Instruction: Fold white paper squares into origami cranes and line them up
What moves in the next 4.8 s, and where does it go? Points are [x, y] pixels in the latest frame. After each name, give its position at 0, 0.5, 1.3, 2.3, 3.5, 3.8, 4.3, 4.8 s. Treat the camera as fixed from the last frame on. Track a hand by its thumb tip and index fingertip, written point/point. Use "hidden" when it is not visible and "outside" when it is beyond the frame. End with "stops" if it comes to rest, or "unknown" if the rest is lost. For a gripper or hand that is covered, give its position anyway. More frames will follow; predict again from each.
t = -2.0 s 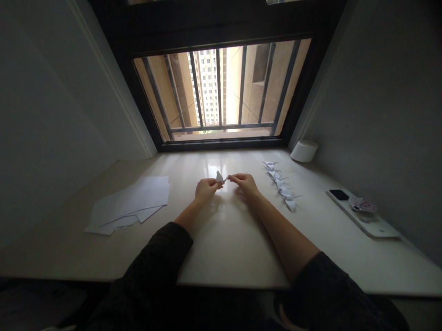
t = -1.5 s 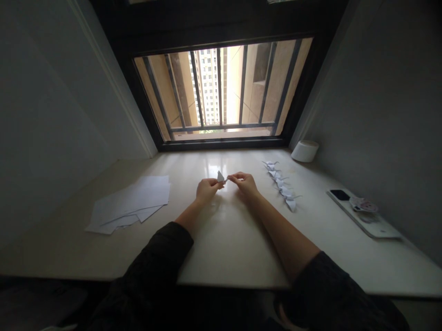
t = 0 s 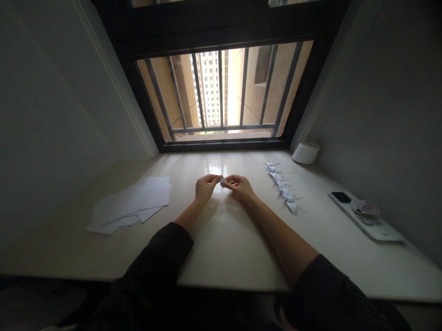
left hand: [221, 177]/[221, 178] [217, 175]/[217, 176] [220, 177]/[221, 175] [221, 178]/[222, 177] [218, 176]/[219, 176] [217, 175]/[217, 178] [209, 171]/[209, 172] [222, 179]/[223, 180]

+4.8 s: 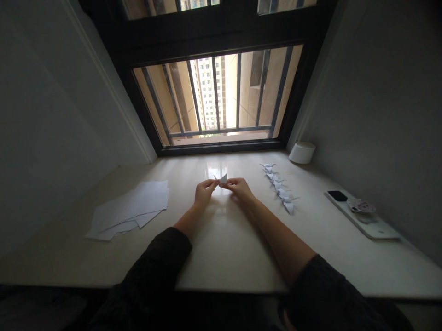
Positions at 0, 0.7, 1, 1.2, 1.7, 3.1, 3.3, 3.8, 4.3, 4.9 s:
right hand: [221, 185]/[221, 186] [226, 177]/[223, 183] [224, 181]/[224, 185] [224, 183]/[225, 187] [224, 181]/[225, 185] [226, 178]/[223, 181] [226, 177]/[223, 180] stops

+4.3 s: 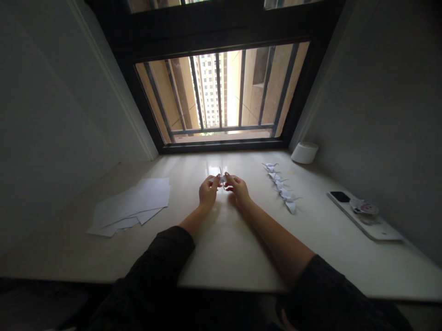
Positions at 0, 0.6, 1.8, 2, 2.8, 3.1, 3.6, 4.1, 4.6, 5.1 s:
left hand: [220, 177]/[221, 182] [221, 176]/[222, 185] [217, 175]/[221, 183] [212, 174]/[223, 182] [229, 185]/[226, 179] [227, 185]/[227, 181] [226, 185]/[227, 181] [227, 184]/[227, 180] [224, 183]/[226, 179] [217, 179]/[218, 174]
right hand: [227, 174]/[224, 181] [228, 172]/[225, 184] [227, 180]/[224, 171] [230, 176]/[227, 170] [228, 180]/[224, 174] [226, 180]/[224, 174] [229, 180]/[224, 175] [233, 180]/[228, 179] [231, 181]/[229, 184] [224, 179]/[221, 188]

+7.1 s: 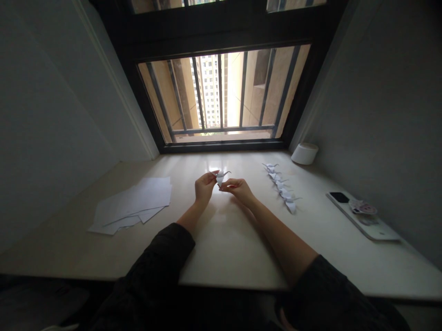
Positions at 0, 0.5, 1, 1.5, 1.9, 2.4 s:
white origami crane: [220, 178] [220, 180] [222, 181] [271, 153] [271, 158] [269, 163]
left hand: [220, 178]/[218, 173] [218, 178]/[218, 172] [220, 180]/[221, 174] [225, 184]/[223, 177] [225, 184]/[226, 180] [226, 184]/[226, 180]
right hand: [220, 190]/[221, 187] [232, 175]/[232, 171] [230, 178]/[230, 176] [279, 151]/[280, 150] [277, 157]/[279, 156] [275, 162]/[276, 160]

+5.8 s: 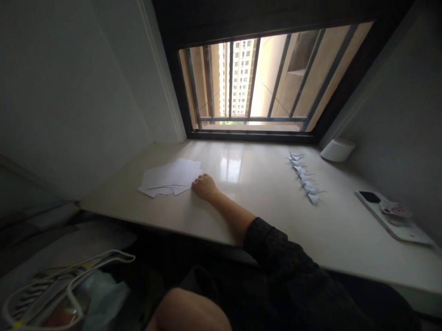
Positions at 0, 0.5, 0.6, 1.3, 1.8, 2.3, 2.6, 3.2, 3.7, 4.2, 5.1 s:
white paper square: hidden hidden hidden [225, 159] [243, 163] [244, 167] [244, 167] [250, 161] [247, 159] [248, 161] [248, 163]
right hand: [195, 187]/[196, 189] [190, 188]/[194, 186] [191, 188]/[194, 187] [238, 159]/[237, 161] [260, 164]/[256, 167] [257, 169]/[254, 163] [254, 179]/[252, 167] [261, 164]/[257, 166] [258, 165]/[254, 167] [260, 163]/[258, 162] [259, 164]/[258, 162]

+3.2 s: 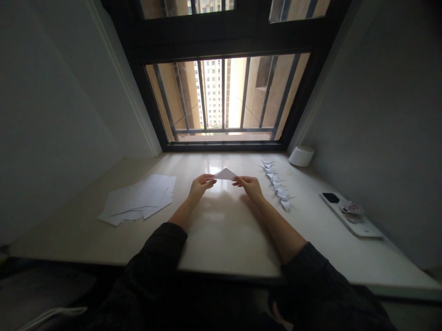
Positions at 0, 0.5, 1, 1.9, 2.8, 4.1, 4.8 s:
white paper square: [225, 175] [223, 173] [224, 174] [223, 177] [224, 181] [222, 189] [227, 180]
right hand: [235, 177]/[233, 179] [232, 178]/[230, 180] [234, 176]/[233, 175] [233, 177]/[233, 175] [230, 179]/[230, 175] [227, 182]/[225, 179] [223, 180]/[222, 182]

